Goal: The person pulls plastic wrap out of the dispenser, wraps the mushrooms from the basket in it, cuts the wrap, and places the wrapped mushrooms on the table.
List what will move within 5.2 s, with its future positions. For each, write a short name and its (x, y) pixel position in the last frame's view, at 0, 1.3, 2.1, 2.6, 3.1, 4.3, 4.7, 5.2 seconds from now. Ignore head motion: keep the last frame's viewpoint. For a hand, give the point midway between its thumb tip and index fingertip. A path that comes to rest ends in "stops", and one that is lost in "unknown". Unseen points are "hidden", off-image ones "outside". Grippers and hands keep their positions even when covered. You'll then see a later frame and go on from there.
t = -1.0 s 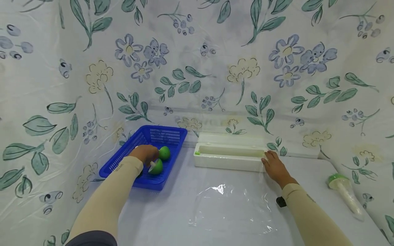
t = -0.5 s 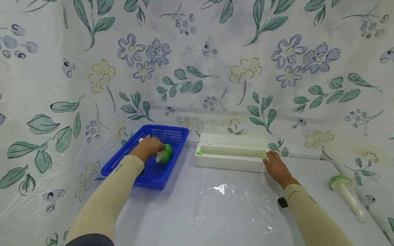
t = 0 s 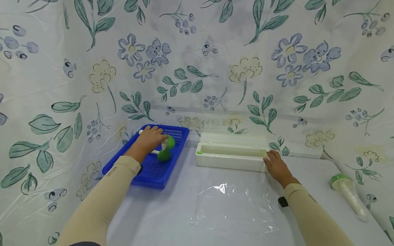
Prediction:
green-capped toy mushroom with white stem: (166, 141) (198, 156) (225, 174) (235, 189) (242, 198) (241, 202) (239, 191) (238, 193)
left hand: (155, 141) (185, 156) (210, 174) (219, 188) (226, 198) (223, 203) (221, 203) (214, 208)

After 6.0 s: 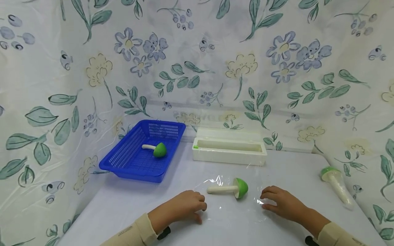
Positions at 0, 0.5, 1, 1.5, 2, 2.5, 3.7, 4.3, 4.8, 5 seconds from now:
green-capped toy mushroom with white stem: (232, 189) (232, 189) (232, 189) (232, 189) (232, 189) (232, 189) (234, 181) (232, 176) (230, 171) (230, 170)
clear plastic wrap sheet: (231, 197) (231, 197) (232, 196) (233, 188) (232, 181) (231, 176) (230, 176) (229, 172) (228, 169) (227, 168)
left hand: (192, 215) (188, 218) (188, 213) (187, 196) (188, 179) (192, 171) (200, 186) (199, 175) (199, 169) (201, 167)
right hand: (250, 202) (250, 221) (253, 218) (255, 205) (251, 189) (246, 177) (235, 186) (236, 177) (235, 168) (233, 168)

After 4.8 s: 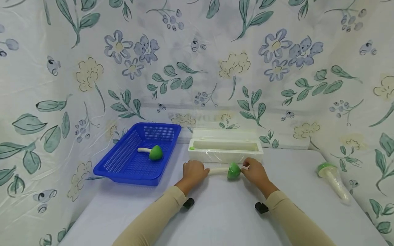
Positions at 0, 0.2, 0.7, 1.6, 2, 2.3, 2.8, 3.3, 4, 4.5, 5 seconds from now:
green-capped toy mushroom with white stem: (226, 172) (225, 171) (224, 167) (223, 164) (224, 165) (225, 167) (227, 167) (218, 162) stops
clear plastic wrap sheet: (224, 169) (224, 169) (222, 166) (221, 162) (222, 163) (224, 165) (226, 167) (216, 159) stops
left hand: (196, 170) (198, 168) (200, 171) (202, 165) (199, 165) (198, 165) (197, 162) (191, 149) (189, 150) (188, 152) (186, 151)
right hand: (231, 168) (229, 168) (222, 168) (221, 165) (221, 166) (221, 166) (220, 164) (213, 157) (194, 150) (185, 149) (185, 149)

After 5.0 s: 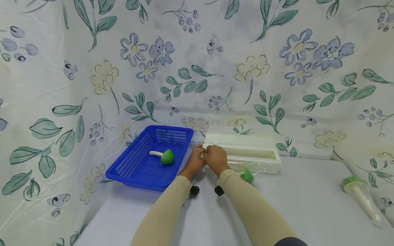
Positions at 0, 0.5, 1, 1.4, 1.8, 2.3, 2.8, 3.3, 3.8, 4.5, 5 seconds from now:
clear plastic wrap sheet: (243, 171) (243, 171) (243, 171) (243, 171) (243, 171) (243, 171) (243, 171) (243, 171) (243, 171) (243, 171) (251, 183)
right hand: (197, 153) (197, 153) (198, 154) (205, 155) (209, 156) (217, 156) (231, 158) (255, 160) (266, 160) (253, 159) (250, 156)

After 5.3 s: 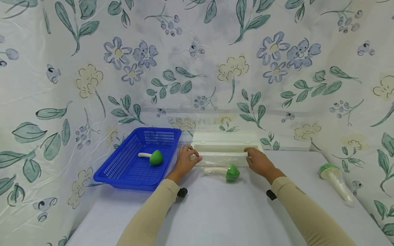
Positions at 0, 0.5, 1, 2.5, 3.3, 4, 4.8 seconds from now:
left hand: (191, 157) (191, 155) (192, 156) (205, 164) (205, 170) stops
right hand: (235, 153) (231, 161) (225, 162) (223, 161) (220, 162) (224, 164) (222, 165)

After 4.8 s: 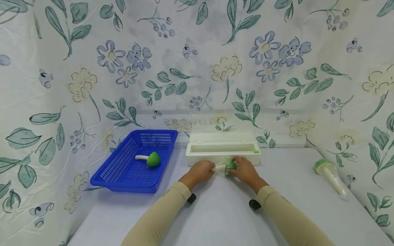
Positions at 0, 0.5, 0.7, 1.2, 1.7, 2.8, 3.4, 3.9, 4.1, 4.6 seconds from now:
green-capped toy mushroom with white stem: (223, 167) (225, 166) (226, 165) (228, 164) (227, 163) (225, 166) (223, 165) (224, 163) (223, 162) (223, 158)
clear plastic wrap sheet: (222, 167) (223, 166) (224, 165) (226, 164) (226, 163) (224, 165) (223, 165) (223, 163) (222, 162) (222, 158)
left hand: (203, 171) (205, 169) (206, 164) (211, 165) (209, 164) (208, 161) (206, 161) stops

